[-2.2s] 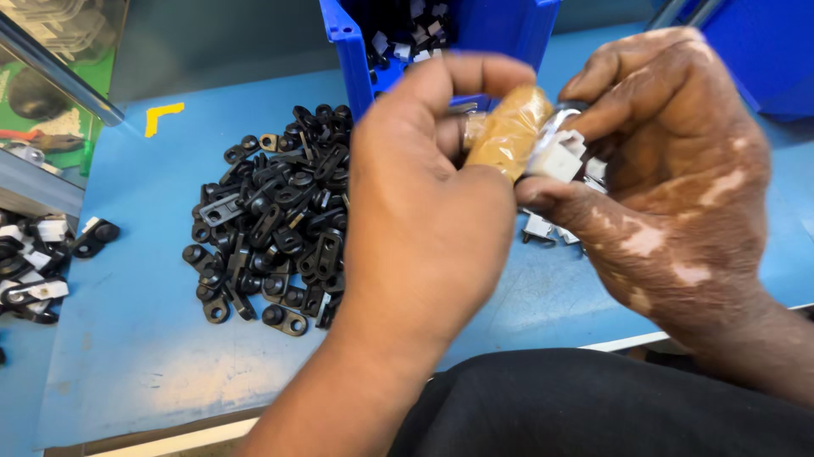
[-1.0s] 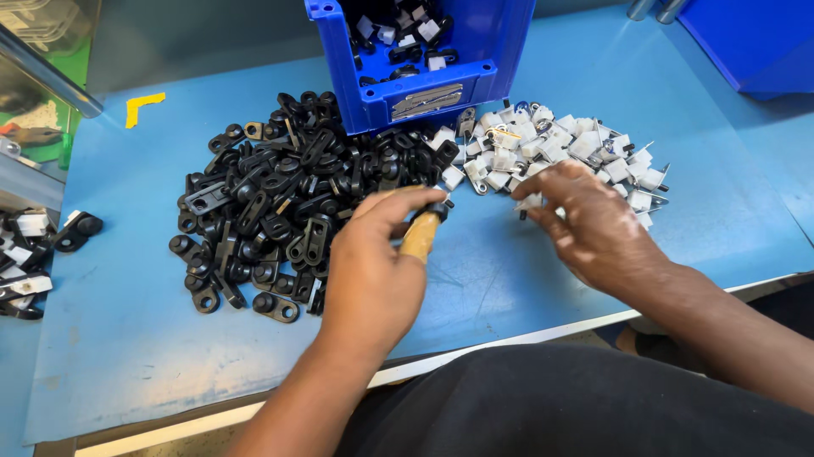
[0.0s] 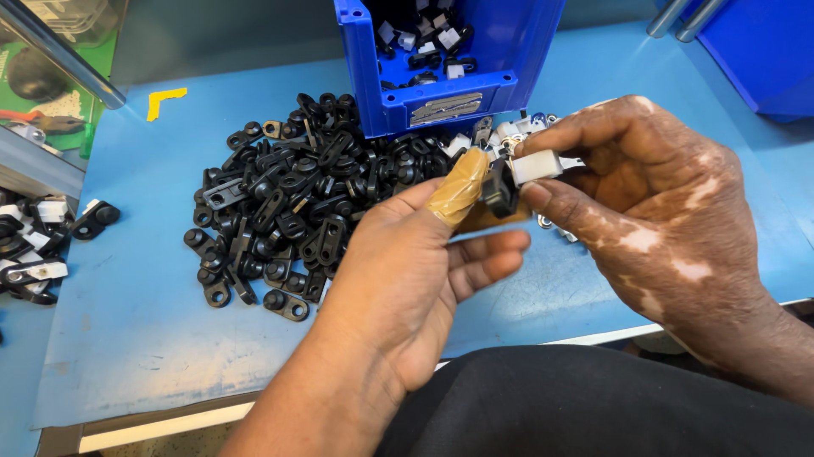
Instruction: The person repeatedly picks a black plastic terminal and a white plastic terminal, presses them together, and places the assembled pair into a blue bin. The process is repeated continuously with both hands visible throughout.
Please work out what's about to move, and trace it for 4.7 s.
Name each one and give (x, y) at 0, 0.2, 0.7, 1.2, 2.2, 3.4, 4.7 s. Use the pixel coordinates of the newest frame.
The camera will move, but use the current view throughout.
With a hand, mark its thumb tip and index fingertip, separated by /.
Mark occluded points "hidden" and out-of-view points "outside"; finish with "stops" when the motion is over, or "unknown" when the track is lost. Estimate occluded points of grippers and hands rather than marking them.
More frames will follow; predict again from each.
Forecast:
black plastic terminal: (500, 189) (502, 184) (526, 103) (531, 129) hidden (600, 60) (550, 132)
white plastic terminal: (535, 168) (541, 177) (563, 81) (560, 98) (580, 69) (591, 120) (579, 131)
left hand: (467, 173)/(495, 180) (477, 173)/(508, 201) (540, 128)/(533, 61) (490, 106)/(517, 127) (523, 110)/(516, 70) (539, 107)/(539, 59) (456, 221)/(441, 215)
right hand: (536, 192)/(539, 148) (556, 197)/(550, 158) (560, 84)/(554, 43) (546, 103)/(545, 57) (530, 77)/(565, 14) (530, 148)/(607, 53) (560, 161)/(559, 107)

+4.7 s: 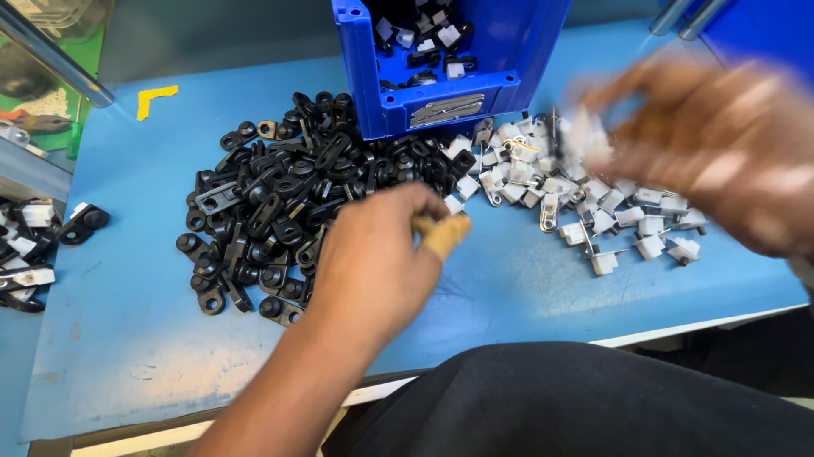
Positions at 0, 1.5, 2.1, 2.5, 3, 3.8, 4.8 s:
black plastic terminal: hidden (480, 209) (502, 157) (539, 111) (556, 124) hidden (643, 110)
white plastic terminal: hidden (515, 160) (542, 161) (561, 86) (611, 85) (558, 110) (641, 158)
left hand: (457, 229)/(441, 223) (462, 168)/(479, 193) (464, 172)/(506, 181) (545, 114)/(552, 50) (541, 92)/(554, 63) (471, 136)/(461, 63) (572, 159)/(581, 101)
right hand: (566, 171)/(564, 114) (527, 168)/(511, 143) (550, 163)/(543, 136) (571, 112)/(565, 71) (585, 125)/(649, 44) (491, 77)/(521, 64) (621, 212)/(675, 123)

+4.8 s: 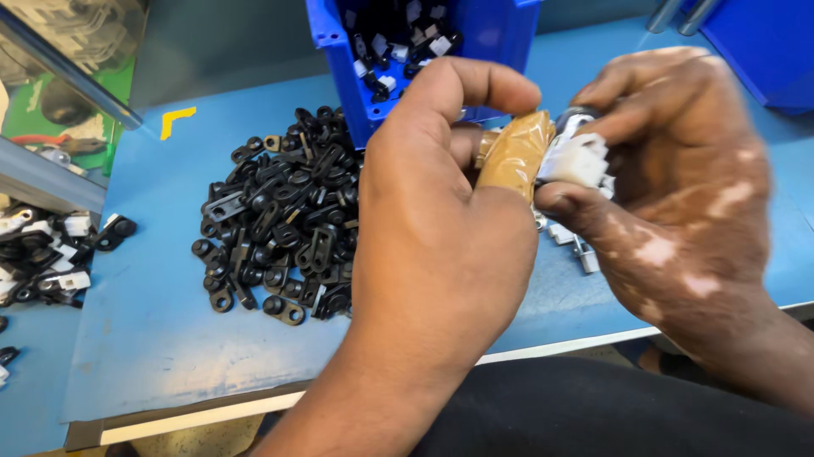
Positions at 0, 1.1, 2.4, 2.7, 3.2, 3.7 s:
black plastic terminal: hidden (418, 229) (465, 200) (476, 162) (480, 140) (507, 150)
white plastic terminal: hidden hidden (469, 164) (488, 154) (505, 110) (520, 89)
left hand: (518, 166)/(522, 113) (395, 243)/(409, 221) (425, 171)/(445, 175) (437, 159)/(463, 165) (459, 146)/(461, 92) (457, 115)/(472, 107)
right hand: (555, 212)/(605, 128) (474, 221)/(473, 212) (468, 173)/(467, 145) (490, 173)/(493, 118) (511, 136)/(516, 93) (521, 108)/(509, 67)

